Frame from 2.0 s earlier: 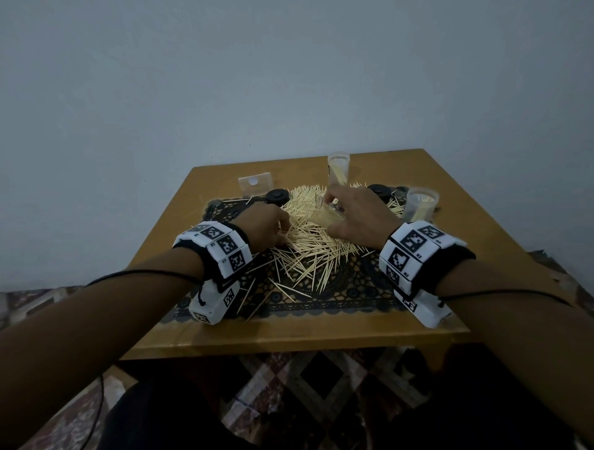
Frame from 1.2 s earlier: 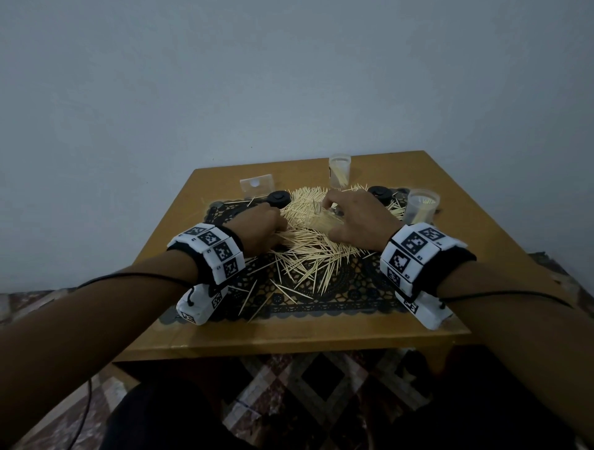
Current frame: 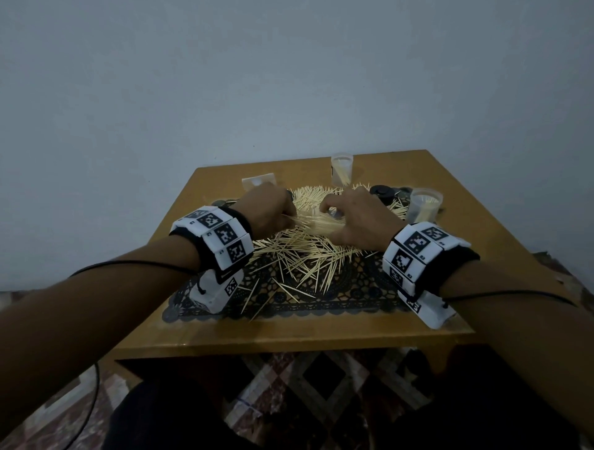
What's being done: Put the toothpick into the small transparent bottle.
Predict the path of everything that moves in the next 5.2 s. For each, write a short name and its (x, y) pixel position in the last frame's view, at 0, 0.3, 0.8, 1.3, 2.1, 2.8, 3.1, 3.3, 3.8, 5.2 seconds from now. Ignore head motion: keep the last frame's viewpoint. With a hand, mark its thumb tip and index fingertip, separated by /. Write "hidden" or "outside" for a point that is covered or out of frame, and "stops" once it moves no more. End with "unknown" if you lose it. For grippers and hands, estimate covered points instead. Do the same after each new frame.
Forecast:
left hand: (297, 221)/(292, 224) (301, 224)/(303, 220) (304, 226)/(304, 196) (287, 226)/(291, 198) (298, 243)/(306, 207) (291, 240)/(312, 224) (285, 235)/(307, 224) (286, 237)/(307, 224) (284, 232)/(300, 216) (288, 232)/(308, 218)

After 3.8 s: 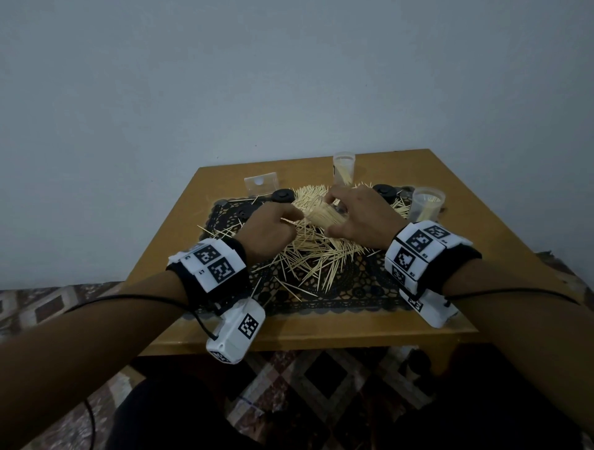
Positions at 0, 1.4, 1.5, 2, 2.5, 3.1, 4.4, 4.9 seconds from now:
left hand: (287, 231)/(302, 215) (291, 231)/(311, 217) (291, 232)/(313, 217) (278, 250)/(281, 233) (276, 236)/(282, 237) (293, 221)/(298, 219) (294, 230)/(310, 196) (306, 209)/(306, 212)

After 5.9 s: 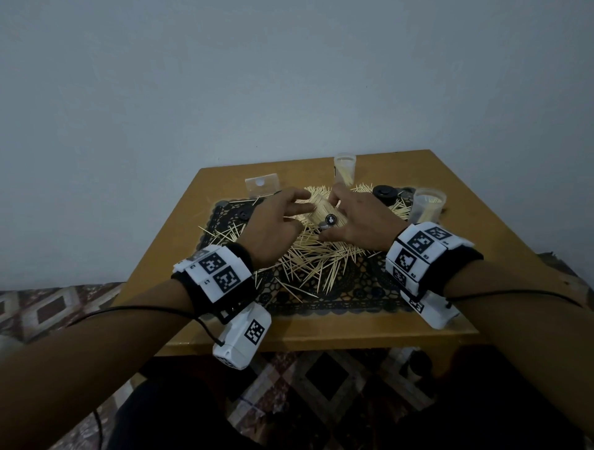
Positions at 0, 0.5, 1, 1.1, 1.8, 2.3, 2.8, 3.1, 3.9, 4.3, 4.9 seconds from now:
small transparent bottle with dark sticker: (327, 216) (329, 220) (327, 219) (327, 218) (325, 218) (326, 215) (321, 210) (322, 204) (319, 207) (321, 203) (314, 198)
black bottle cap: (247, 213) (247, 213) (253, 204) (254, 203) (255, 201) (305, 202) (302, 191) (309, 183) (310, 184) (311, 180) (308, 178)
left hand: (294, 228)/(309, 196) (305, 241)/(316, 199) (266, 204)/(274, 183) (259, 205)/(265, 194) (258, 213)/(267, 191) (306, 219)/(313, 193) (308, 199)/(310, 193) (308, 194)/(319, 168) (314, 202)/(302, 190) (313, 194)/(304, 188) (321, 203)/(309, 175)
right hand: (317, 239)/(331, 208) (323, 239)/(327, 212) (323, 237)/(328, 210) (323, 236)/(328, 209) (322, 234)/(324, 209) (321, 234)/(321, 207) (315, 225)/(317, 200) (311, 221)/(324, 203) (312, 222)/(324, 204) (310, 220)/(324, 201) (309, 227)/(322, 199)

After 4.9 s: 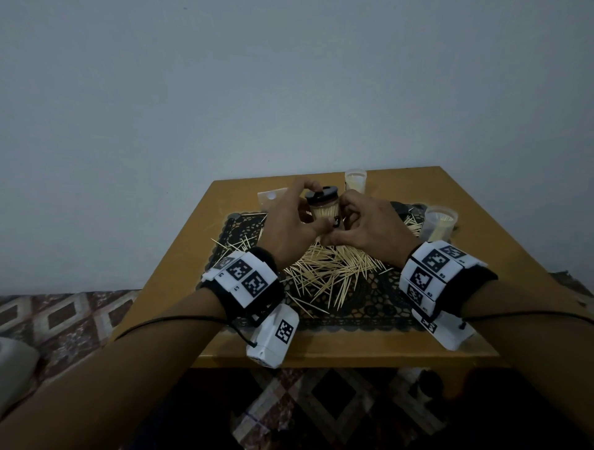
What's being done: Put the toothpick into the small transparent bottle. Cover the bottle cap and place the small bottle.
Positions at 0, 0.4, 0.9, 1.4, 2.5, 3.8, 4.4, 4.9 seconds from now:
small transparent bottle with dark sticker: (326, 213) (237, 199) (218, 207) (219, 207) hidden (214, 206) stops
black bottle cap: (322, 195) (233, 178) (214, 189) stops
small transparent bottle with pale sticker: (272, 197) (272, 197) (272, 197) (272, 197) (276, 192) (339, 221) stops
left hand: (333, 219)/(322, 192) (244, 196)/(232, 177) (218, 204)/(209, 187) (220, 203)/(207, 189) (265, 203)/(265, 188) (243, 275)/(223, 271) (266, 237)/(265, 237) (287, 249)/(281, 254)
right hand: (321, 242)/(334, 215) (333, 238)/(334, 214) (343, 231)/(343, 219) (342, 238)/(344, 234) (344, 234)/(345, 233) (329, 237)/(337, 214) stops

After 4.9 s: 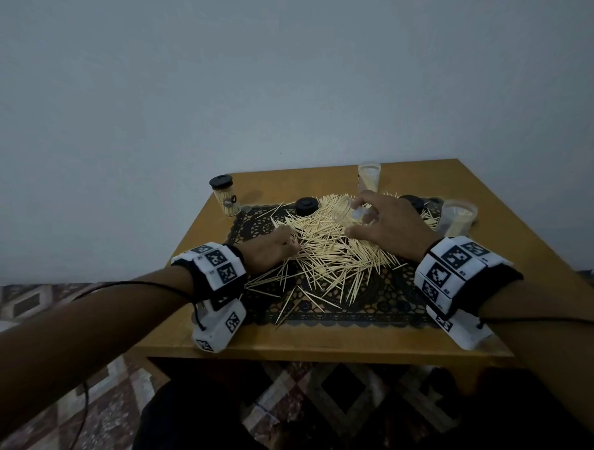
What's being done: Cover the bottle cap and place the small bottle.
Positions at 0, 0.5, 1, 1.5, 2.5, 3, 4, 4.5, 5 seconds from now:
left hand: (298, 243)/(292, 248) (237, 265)/(234, 273) (279, 252)/(280, 250) (289, 315)/(285, 281) (317, 290)/(324, 288) (306, 267)/(319, 233) (316, 275)/(316, 228) (313, 257)/(326, 232) (314, 253)/(327, 238)
right hand: (343, 231)/(351, 211) (342, 232)/(351, 211) (343, 232)/(351, 211) (343, 232)/(350, 211) (345, 233)/(353, 210) (346, 232)/(355, 210) (346, 232)/(355, 211) (346, 237)/(354, 214) (355, 240)/(356, 216)

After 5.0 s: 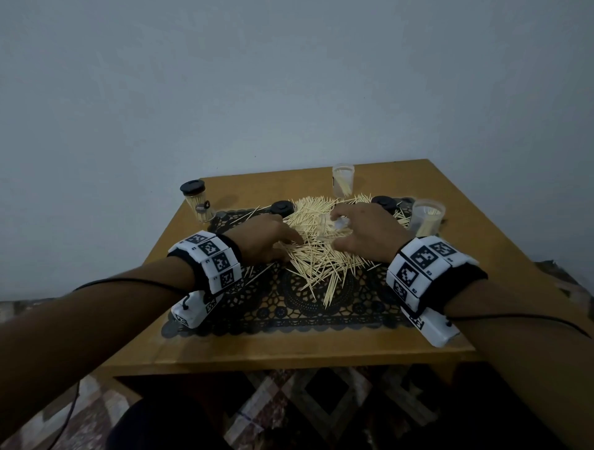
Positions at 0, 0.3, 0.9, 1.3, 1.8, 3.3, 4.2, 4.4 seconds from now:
left hand: (290, 257)/(303, 241) (282, 257)/(286, 246) (284, 245)/(279, 242) (289, 229)/(288, 226) (312, 234)/(314, 213) (308, 253)/(309, 243) (289, 242)/(295, 235) (283, 235)/(285, 233)

